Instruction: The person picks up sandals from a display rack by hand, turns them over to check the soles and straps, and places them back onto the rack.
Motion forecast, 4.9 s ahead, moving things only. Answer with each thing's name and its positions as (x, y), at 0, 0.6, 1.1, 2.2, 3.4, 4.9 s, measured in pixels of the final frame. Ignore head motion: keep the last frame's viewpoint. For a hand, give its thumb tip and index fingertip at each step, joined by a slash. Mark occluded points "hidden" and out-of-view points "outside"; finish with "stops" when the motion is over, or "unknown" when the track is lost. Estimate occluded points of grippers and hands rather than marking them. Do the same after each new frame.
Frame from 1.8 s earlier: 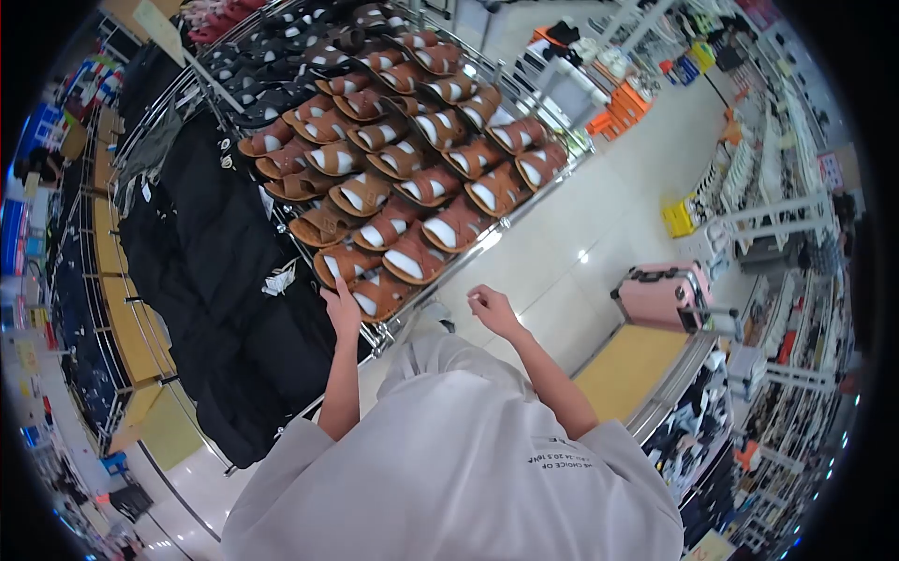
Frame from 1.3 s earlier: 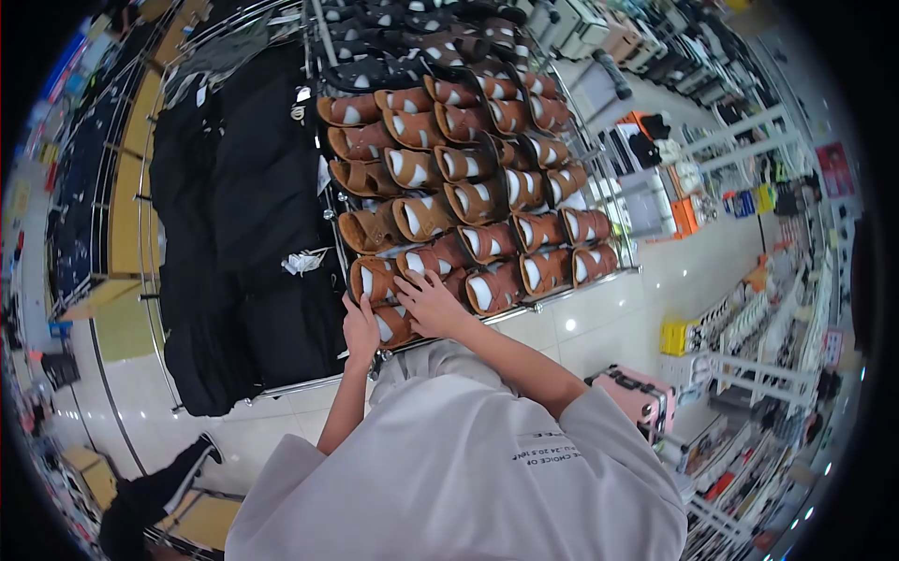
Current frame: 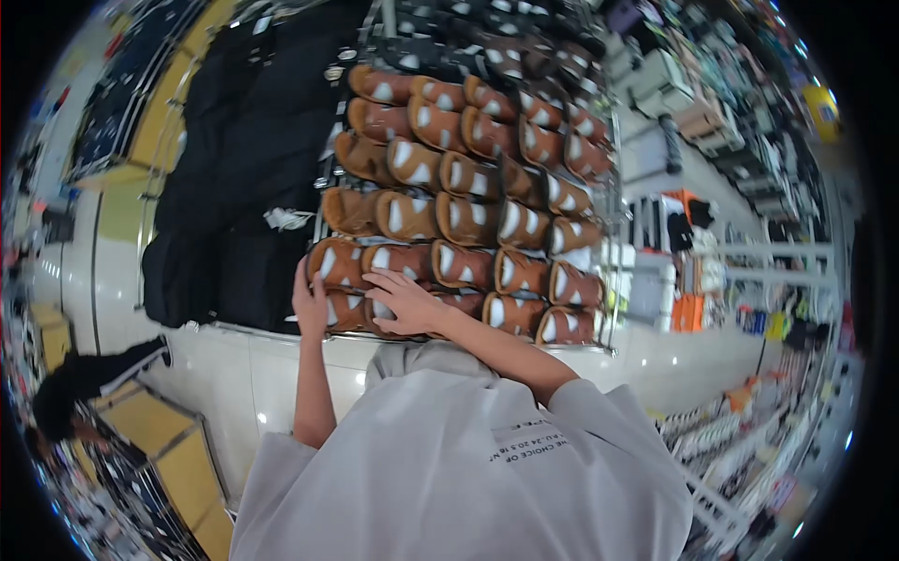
reddish-brown sandal: (576, 286) (576, 286) (576, 286) (515, 302) (355, 438) (486, 497)
reddish-brown sandal: (569, 327) (569, 327) (557, 326) (526, 459) (359, 559) (621, 518)
left hand: (317, 274)/(306, 259) (319, 274)/(304, 261) (455, 309)/(455, 294) (541, 345)/(579, 284) (296, 489)/(332, 470) (506, 530)/(509, 503)
right hand: (380, 319)/(376, 295) (583, 312)/(598, 302) (581, 308)/(582, 306) (607, 376)/(609, 348) (420, 557)/(410, 516) (593, 534)/(588, 547)

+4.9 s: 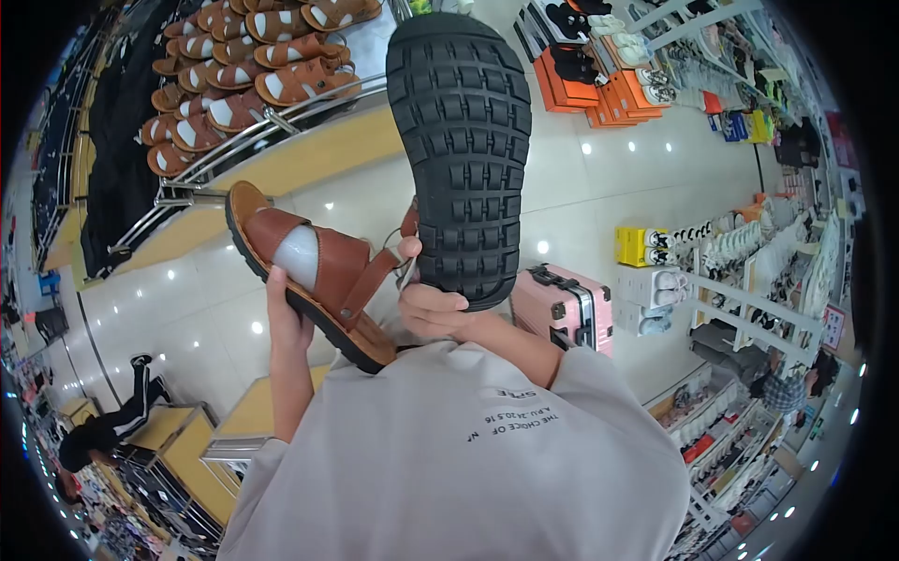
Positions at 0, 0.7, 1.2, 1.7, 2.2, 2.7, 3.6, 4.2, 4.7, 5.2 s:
reddish-brown sandal: (312, 276) (307, 279) (276, 242) (268, 146) (229, 149) (200, 168) (305, 72) (284, 50) (287, 15) (284, 34)
reddish-brown sandal: (461, 161) (444, 170) (404, 104) (269, 41) (182, 62) (165, 69) (266, 36) (269, 32) (268, 13) (280, 24)
left hand: (263, 264)/(291, 239) (273, 279)/(306, 249) (238, 269)/(240, 216) (179, 160)/(148, 131) (138, 155)/(131, 147) (133, 178)/(139, 162) (283, 12)/(300, 4) (273, 1)/outside outside outside
right hand: (449, 247)/(408, 254) (439, 289)/(408, 307) (391, 213)/(354, 212) (285, 123)/(236, 130) (201, 102)/(158, 124) (189, 84)/(155, 112) outside outside outside outside

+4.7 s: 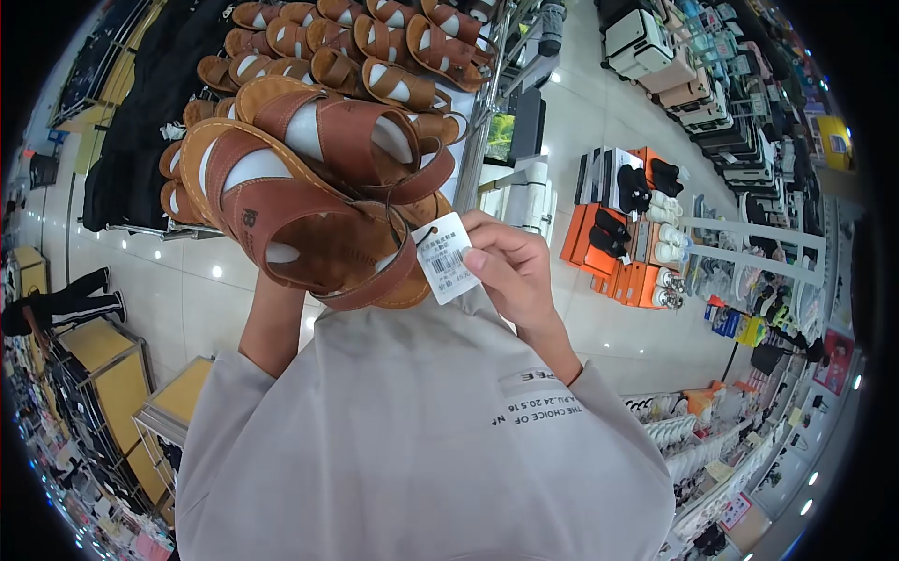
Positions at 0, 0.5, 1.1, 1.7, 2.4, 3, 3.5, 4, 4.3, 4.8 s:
reddish-brown sandal: (344, 136) (331, 159) (361, 178) (456, 163) (445, 161) (450, 179) stops
reddish-brown sandal: (302, 217) (313, 240) (385, 244) (441, 238) (442, 243) (451, 241) (435, 239) (439, 245) stops
left hand: (297, 171)/(332, 163) (305, 173)/(343, 162) (328, 189)/(357, 175) (443, 178)/(437, 164) (441, 199)/(447, 222) (448, 191)/(430, 204) (423, 198)/(429, 210) (440, 224)/(442, 207) (447, 227)/(441, 217) (434, 219)/(426, 216)
right hand: (466, 257)/(449, 258) (466, 240)/(465, 218) (424, 266)/(418, 216) (460, 258)/(466, 230) (475, 135)/(487, 136) (466, 191)/(477, 188) (471, 196)/(483, 184) (469, 200)/(476, 197) (472, 203)/(481, 194) (486, 194)/(489, 181)

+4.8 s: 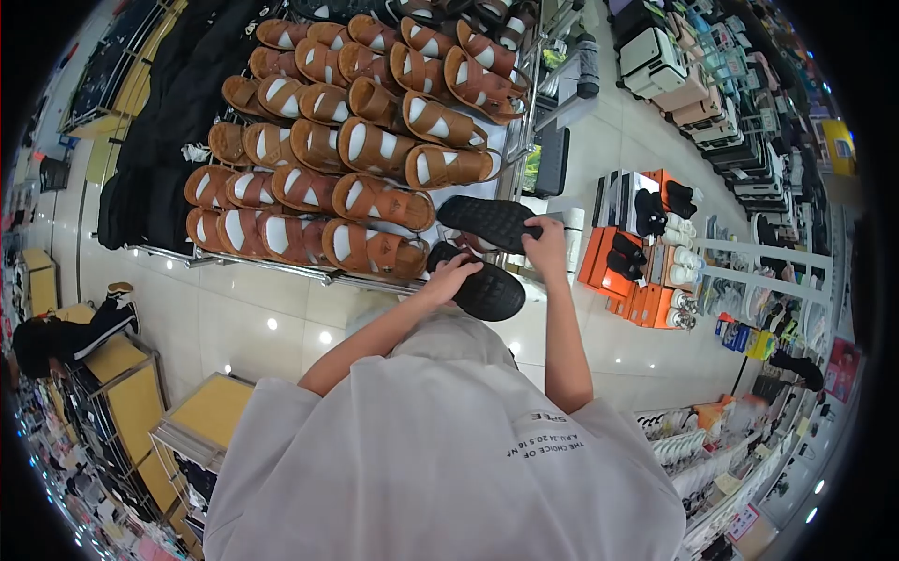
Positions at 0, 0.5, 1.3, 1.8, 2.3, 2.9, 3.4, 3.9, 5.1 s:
reddish-brown sandal: (480, 285) (455, 275) (463, 279) (461, 307) stops
tan cross-strap sandal: (382, 202) (382, 202) (385, 204) (318, 252) (387, 391) (402, 414) (377, 477) (376, 512) (498, 374)
tan cross-strap sandal: (372, 251) (372, 251) (378, 252) (329, 310) (361, 440) (370, 462) (364, 477) (384, 418) (374, 498)
left hand: (477, 264)/(465, 256) (334, 234)/(324, 215) (342, 208)/(334, 208) (252, 287)/(252, 271) (303, 394)/(313, 376) (325, 408)/(334, 374) (337, 387)/(366, 366) (397, 399)/(409, 379) outside
right hand: (525, 237)/(528, 224) (510, 266)/(536, 251) (486, 307)/(517, 311) (484, 329)/(513, 320) (447, 450)/(425, 420) (443, 481)/(430, 447) (414, 520)/(414, 531) (410, 543)/(405, 557) (491, 458)/(487, 427)

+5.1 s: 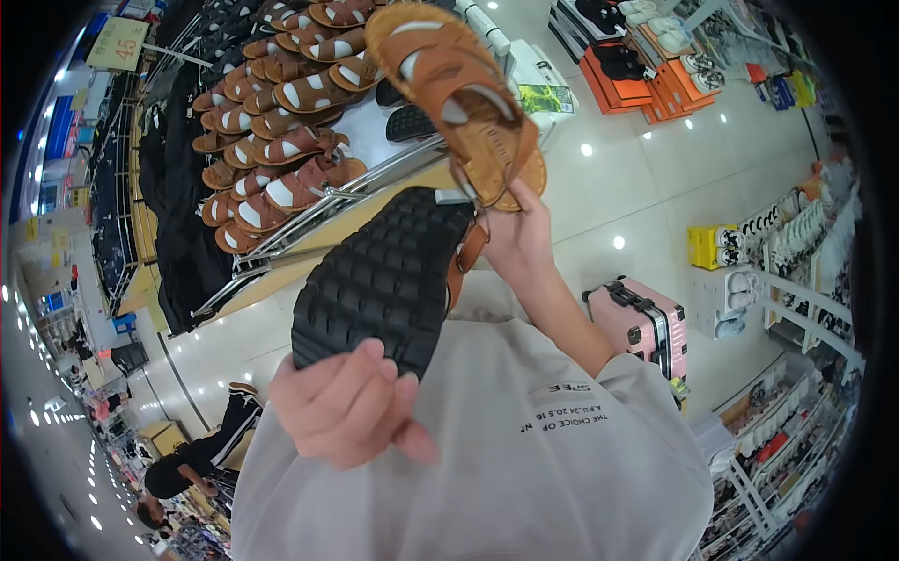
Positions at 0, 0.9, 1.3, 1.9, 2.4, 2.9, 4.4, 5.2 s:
reddish-brown sandal: (389, 91) (389, 91) (389, 91) (389, 91) (389, 91) (401, 69) (348, 71) (370, 68)
reddish-brown sandal: (410, 123) (410, 123) (410, 123) (410, 123) (432, 101) (420, 109) (335, 72) (362, 44)
tan cross-strap sandal: (458, 101) (478, 111) (449, 190) (425, 188) (308, 110) (315, 107) (326, 113) (340, 122)
tan cross-strap sandal: (382, 288) (419, 245) (441, 274) (426, 257) (322, 155) (316, 142) (342, 138) (374, 135)
left hand: (433, 442)/(395, 380) (335, 205)/(347, 205) (344, 195)/(372, 199) (341, 194)/(359, 191) (257, 145)/(266, 150) (283, 132)/(282, 137) (321, 136)/(316, 142) (339, 138)/(337, 149)
right hand: (513, 170)/(483, 145) (534, 156)/(528, 137) (528, 213)/(509, 201) (497, 199)/(483, 189) (448, 84)/(471, 76) (450, 66)/(465, 74) (360, 124)/(361, 100) (383, 110)/(384, 89)

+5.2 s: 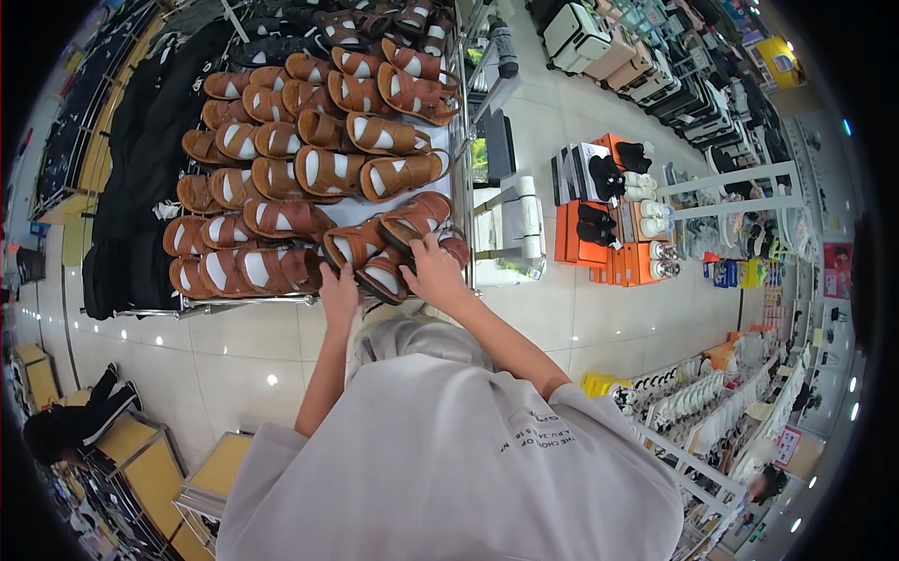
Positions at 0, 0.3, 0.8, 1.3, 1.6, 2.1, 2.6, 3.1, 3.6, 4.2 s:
reddish-brown sandal: (447, 252) (459, 263) (465, 267) (418, 252) (403, 246) (356, 252) stops
tan cross-strap sandal: (354, 244) (358, 235) (363, 226) (355, 215) (349, 216) (344, 216) (344, 218) (326, 217) (341, 212) (347, 212)
tan cross-strap sandal: (381, 278) (381, 276) (380, 272) (356, 265) (354, 266) (351, 267) (349, 267) (343, 267) (336, 277) (307, 264)
left hand: (347, 264)/(339, 268) (343, 246)/(327, 247) (346, 240)/(336, 246) (340, 230)/(323, 213) (331, 232)/(317, 215) (328, 234)/(316, 217) (327, 234)/(315, 215) (325, 236)/(313, 216) (312, 248)/(324, 225) (288, 241)/(294, 229)
right hand: (405, 269)/(416, 247) (408, 270)/(422, 250) (406, 266)/(421, 245) (382, 273)/(396, 240) (386, 285)/(395, 242) (363, 234)/(388, 231) (363, 219)/(387, 228) (325, 218)/(322, 198) (304, 261)/(313, 216) (316, 262)/(330, 231)

